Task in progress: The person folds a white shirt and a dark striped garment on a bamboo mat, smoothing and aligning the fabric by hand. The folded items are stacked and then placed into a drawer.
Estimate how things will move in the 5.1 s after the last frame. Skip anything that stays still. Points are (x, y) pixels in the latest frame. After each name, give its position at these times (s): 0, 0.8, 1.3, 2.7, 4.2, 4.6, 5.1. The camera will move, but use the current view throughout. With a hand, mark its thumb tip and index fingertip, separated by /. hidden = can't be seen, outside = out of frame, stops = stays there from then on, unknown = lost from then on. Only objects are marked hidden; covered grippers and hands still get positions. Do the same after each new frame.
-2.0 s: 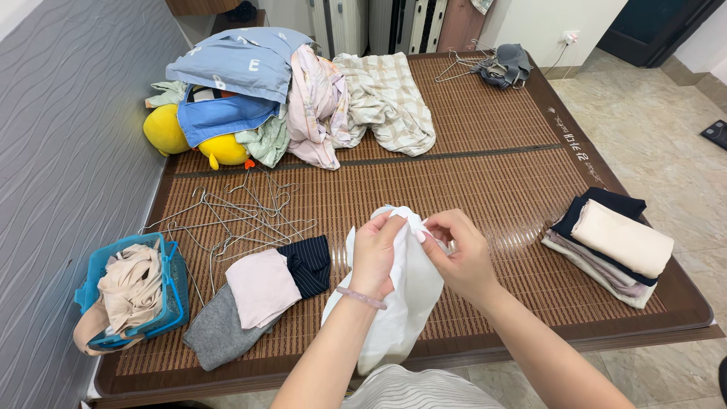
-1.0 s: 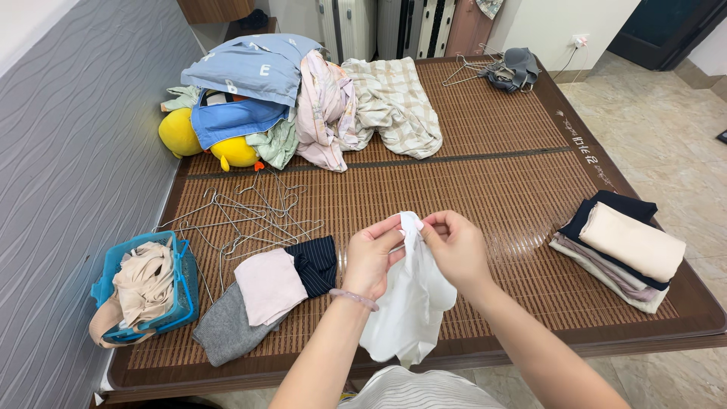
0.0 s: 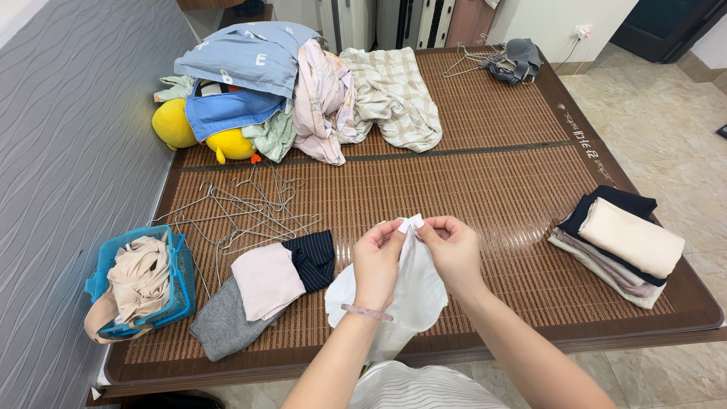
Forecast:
white shirt: (409, 286) (372, 275) (400, 296) (405, 300) (399, 299) (393, 284) (364, 269)
left hand: (403, 228)/(405, 224) (418, 249)/(416, 239) (408, 243)/(414, 229) (408, 244)/(413, 239) (397, 225)/(403, 228) (379, 193)/(379, 208) (372, 191)/(363, 203)
right hand: (420, 225)/(420, 225) (417, 226)/(412, 225) (421, 233)/(434, 221) (420, 242)/(422, 221) (415, 237)/(411, 226) (425, 243)/(417, 248) (371, 258)/(385, 224)

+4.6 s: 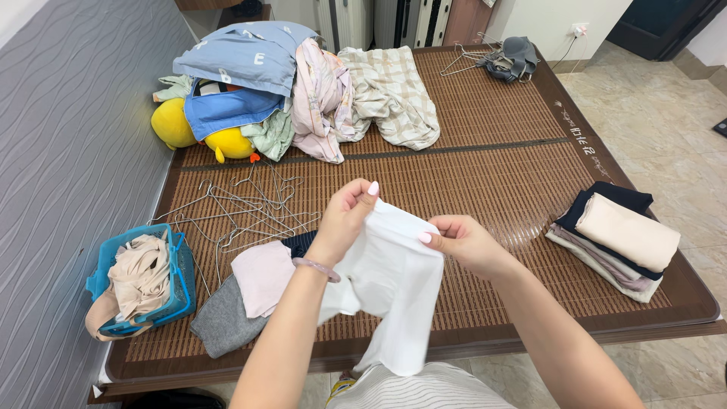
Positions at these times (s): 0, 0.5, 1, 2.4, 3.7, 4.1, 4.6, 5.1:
white shirt: (392, 278) (362, 264) (369, 278) (407, 272) (402, 275) (389, 288) (401, 267) (398, 267)
left hand: (378, 188)/(378, 203) (371, 186)/(361, 197) (368, 188)/(363, 194) (394, 234)/(388, 248) (382, 228)/(388, 238) (399, 207)/(410, 216) (399, 201)/(403, 200) (395, 225)/(403, 202)
right hand: (424, 238)/(416, 243) (369, 253)/(383, 219) (377, 242)/(379, 230) (441, 199)/(444, 192) (445, 199)/(436, 184) (404, 243)/(400, 200) (407, 229)/(411, 225) (436, 211)/(434, 207)

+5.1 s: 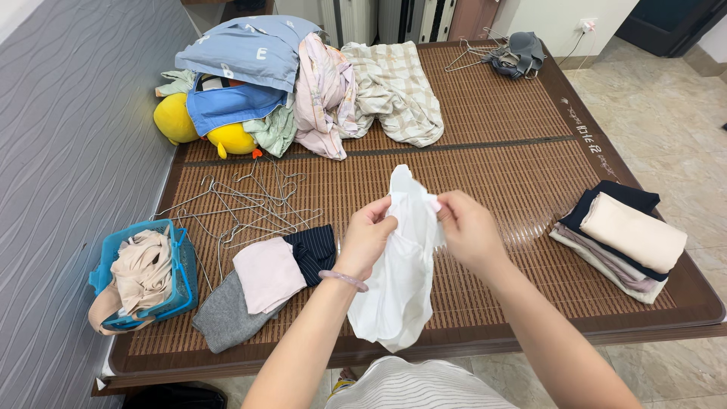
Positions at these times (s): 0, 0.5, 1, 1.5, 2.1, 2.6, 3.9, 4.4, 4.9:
white shirt: (400, 264) (400, 269) (386, 271) (382, 267) (373, 260) (373, 253) (409, 245) (399, 274) (391, 274)
left hand: (398, 221)/(406, 198) (379, 226)/(387, 203) (373, 217)/(378, 191) (376, 217)/(386, 188) (380, 189)/(389, 180) (379, 184)/(388, 173) (392, 221)/(391, 223) (395, 208)/(404, 205) (400, 208)/(409, 205)
right hand: (439, 208)/(437, 205) (424, 231)/(423, 233) (407, 235)/(409, 238) (395, 246)/(395, 243) (395, 236)/(392, 235) (395, 232)/(393, 237) (474, 170)/(468, 175) (420, 222)/(418, 222) (414, 221)/(417, 220)

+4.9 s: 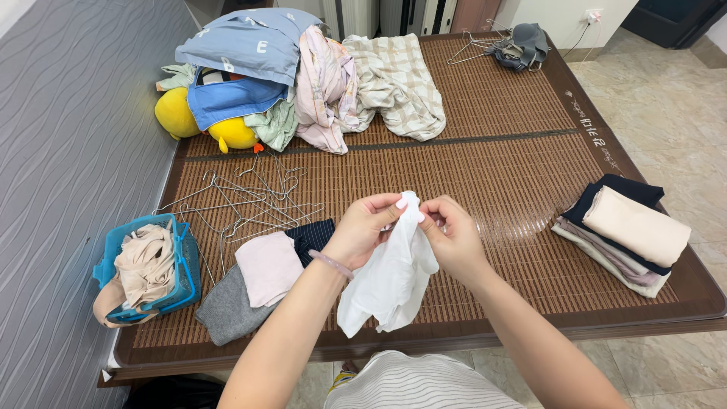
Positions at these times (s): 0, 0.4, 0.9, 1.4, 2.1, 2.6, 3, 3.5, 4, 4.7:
white shirt: (392, 270) (403, 273) (397, 283) (392, 289) (405, 278) (404, 287) (404, 269) (397, 271) (393, 250) (368, 257)
left hand: (402, 204)/(411, 201) (413, 214)/(413, 204) (416, 217)/(417, 208) (411, 232)/(414, 215) (410, 226)/(412, 234) (407, 227)/(405, 218) (413, 213)/(407, 213) (424, 193)/(412, 189) (396, 182)/(405, 189) (369, 153)/(380, 158)
right hand: (416, 217)/(418, 216) (421, 216)/(412, 215) (420, 219)/(410, 216) (422, 220)/(413, 221) (425, 222)/(415, 216) (421, 217)/(416, 217) (421, 208)/(419, 206) (425, 178)/(418, 175) (442, 150)/(433, 154) (394, 228)/(387, 172)

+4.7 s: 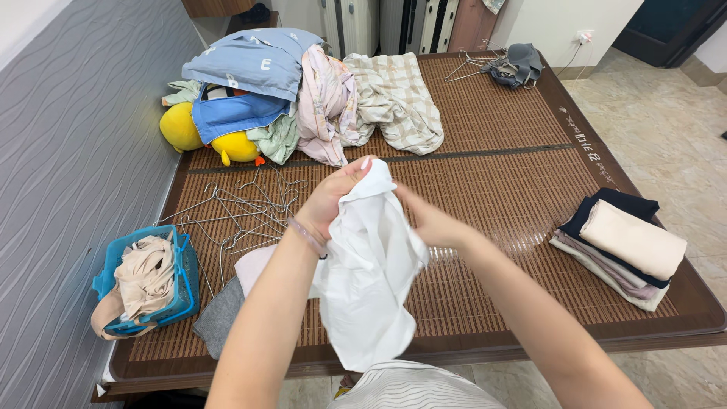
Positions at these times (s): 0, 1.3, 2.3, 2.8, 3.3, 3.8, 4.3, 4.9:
white shirt: (366, 267) (372, 218) (405, 228) (403, 230) (447, 235) (459, 254) (446, 178) (430, 268)
left hand: (367, 165)/(377, 170) (353, 130)/(365, 131) (409, 148)/(408, 147) (357, 199)/(358, 158) (355, 194)/(358, 192) (340, 201)/(339, 203) (335, 178)/(338, 168) (364, 337)/(352, 328)
right hand: (392, 239)/(385, 184) (451, 175)/(445, 180) (437, 228)/(432, 212) (469, 226)/(462, 191) (515, 194)/(511, 194) (570, 215)/(560, 208) (549, 173)/(536, 162) (510, 299)/(517, 282)

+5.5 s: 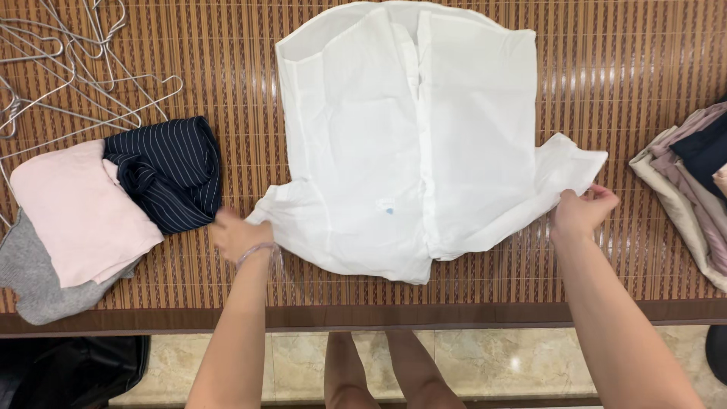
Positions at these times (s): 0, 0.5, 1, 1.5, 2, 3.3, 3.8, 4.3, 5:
white shirt: (411, 148) (421, 140) (415, 158) (394, 163) (390, 159) (394, 148) (394, 148) (402, 152) (406, 157)
left hand: (266, 222)/(230, 211) (313, 184)/(312, 173) (282, 236)/(277, 227) (303, 235)/(287, 206) (399, 287)/(425, 240) (374, 253)/(369, 247) (355, 226)/(358, 234) (380, 255)/(373, 266) (368, 232)/(359, 241)
right hand: (561, 195)/(591, 186) (530, 199)/(574, 192) (559, 199)/(569, 203) (562, 202)/(570, 210) (541, 184)/(557, 169) (445, 281)/(442, 255) (434, 259)/(425, 248) (461, 221)/(465, 228) (409, 251)/(413, 217)

